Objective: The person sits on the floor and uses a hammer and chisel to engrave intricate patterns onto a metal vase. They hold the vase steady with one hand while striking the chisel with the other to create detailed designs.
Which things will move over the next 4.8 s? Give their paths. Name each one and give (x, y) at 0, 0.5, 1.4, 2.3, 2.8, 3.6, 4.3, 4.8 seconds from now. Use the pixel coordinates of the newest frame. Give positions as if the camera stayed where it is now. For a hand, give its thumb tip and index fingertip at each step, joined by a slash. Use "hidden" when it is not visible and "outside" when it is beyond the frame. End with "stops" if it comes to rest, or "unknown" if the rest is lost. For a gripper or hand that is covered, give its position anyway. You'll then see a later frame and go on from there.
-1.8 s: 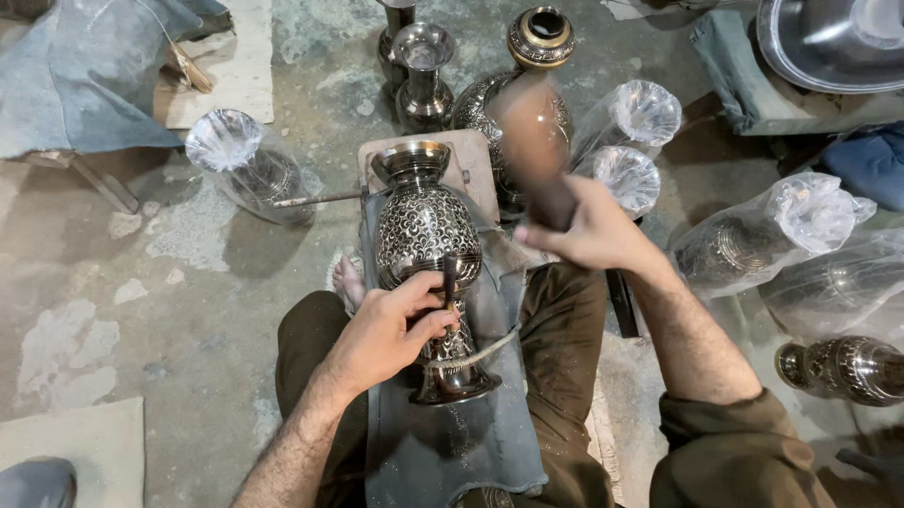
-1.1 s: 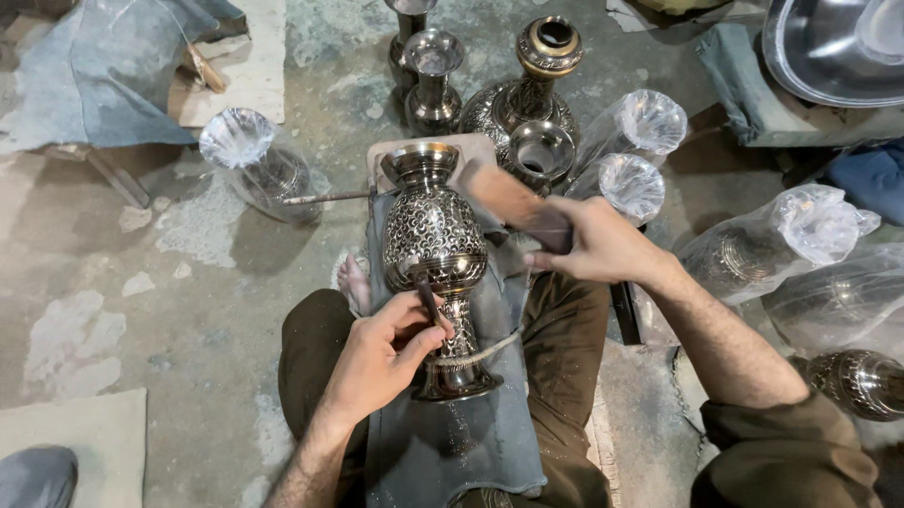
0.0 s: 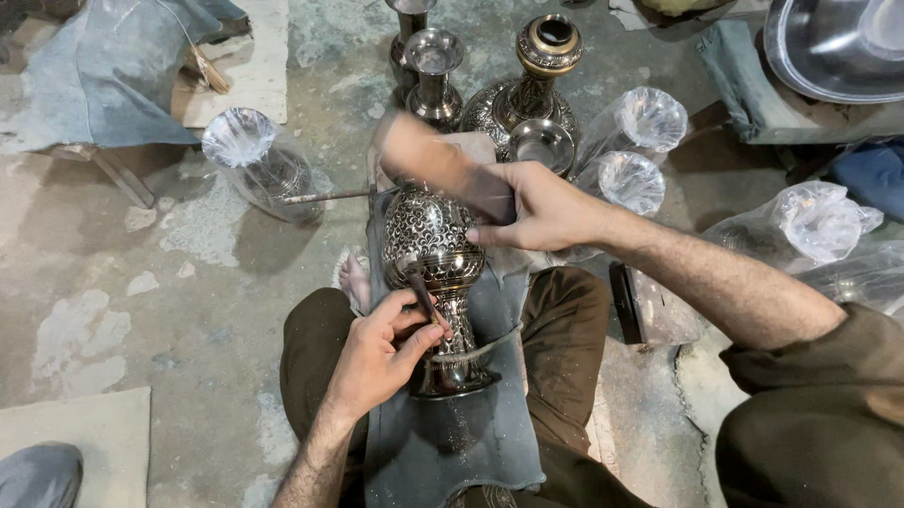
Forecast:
wooden mallet stick: (459, 176) (475, 227) (501, 233) (554, 163) (524, 233) (504, 218) (518, 243) (519, 230)
small metal chisel: (424, 299) (430, 299) (445, 303) (449, 296) (451, 298) (442, 310) (446, 314) (448, 317)
left hand: (436, 328)/(433, 301) (441, 329)/(441, 302) (446, 329)/(445, 300) (450, 323)/(451, 301) (450, 330)/(451, 302) (444, 335)/(449, 310) (446, 339)/(454, 316) (449, 343)/(456, 317)
right hand: (478, 245)/(467, 209) (494, 245)/(492, 212) (523, 249)/(516, 217) (528, 237)/(530, 200) (543, 250)/(533, 218) (522, 259)/(518, 230) (554, 248)/(534, 221) (565, 260)/(547, 226)

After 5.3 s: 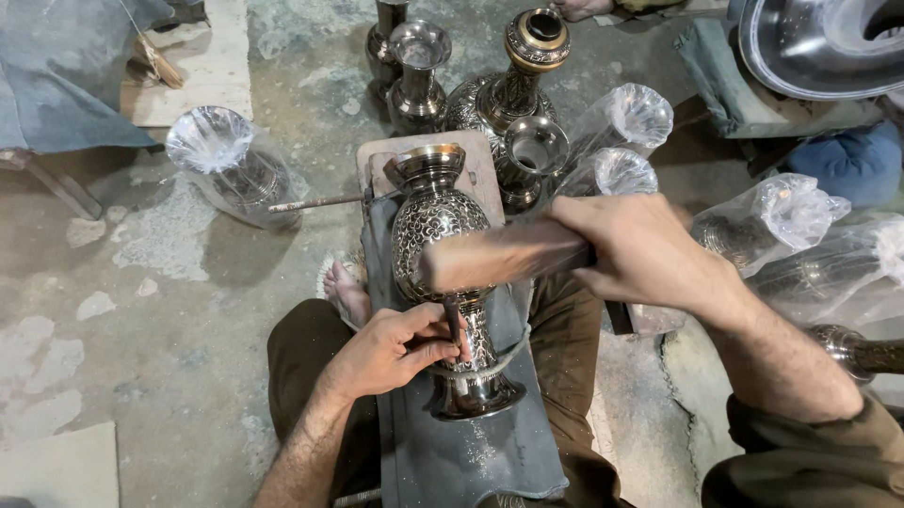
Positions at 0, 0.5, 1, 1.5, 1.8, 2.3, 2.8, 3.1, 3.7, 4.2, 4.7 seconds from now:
wooden mallet stick: (537, 250) (554, 253) (559, 246) (553, 231) (549, 255) (546, 326) (541, 332) (546, 319) (527, 277) (583, 188) (522, 214)
small metal chisel: (453, 323) (460, 324) (465, 321) (461, 318) (446, 320) (295, 356) (287, 350) (284, 328) (462, 285) (476, 277) (478, 277)
left hand: (454, 352)/(462, 330) (459, 353)/(472, 326) (462, 349)/(473, 312) (457, 349)/(470, 316) (448, 349)/(458, 334) (318, 346)/(306, 335) (310, 332)/(290, 322) (314, 340)/(303, 315) (460, 318)/(461, 284) (469, 310)/(465, 277) (470, 310)/(470, 271)
right hand: (573, 266)/(562, 232) (589, 261)/(578, 236) (586, 256)/(572, 228) (585, 266)/(573, 233) (592, 267)/(567, 231) (513, 322)/(532, 307) (505, 315)/(525, 284) (514, 312)/(528, 297) (562, 342)/(561, 268) (578, 300)/(587, 209) (577, 307)/(564, 227)

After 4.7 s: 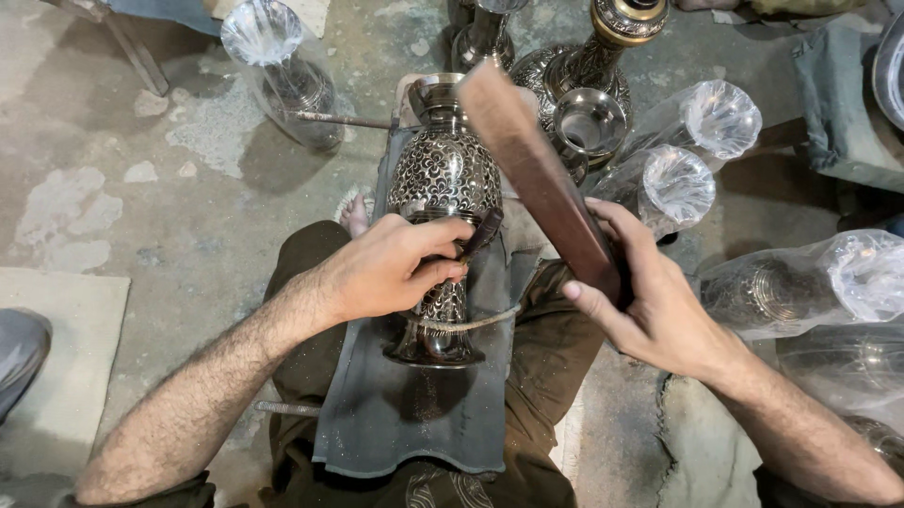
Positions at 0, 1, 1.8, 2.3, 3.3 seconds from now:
wooden mallet stick: (544, 183) (544, 222) (557, 231) (683, 184) (582, 252)
small metal chisel: (479, 237) (483, 247) (488, 249) (497, 249) (492, 276)
left hand: (460, 269)/(472, 230) (459, 274)/(474, 243) (463, 276)/(483, 245) (471, 278)/(489, 246) (469, 300)/(485, 274)
right hand: (572, 298)/(585, 210) (585, 308)/(601, 225) (591, 315)/(605, 236) (598, 290)/(643, 214) (572, 322)/(614, 242)

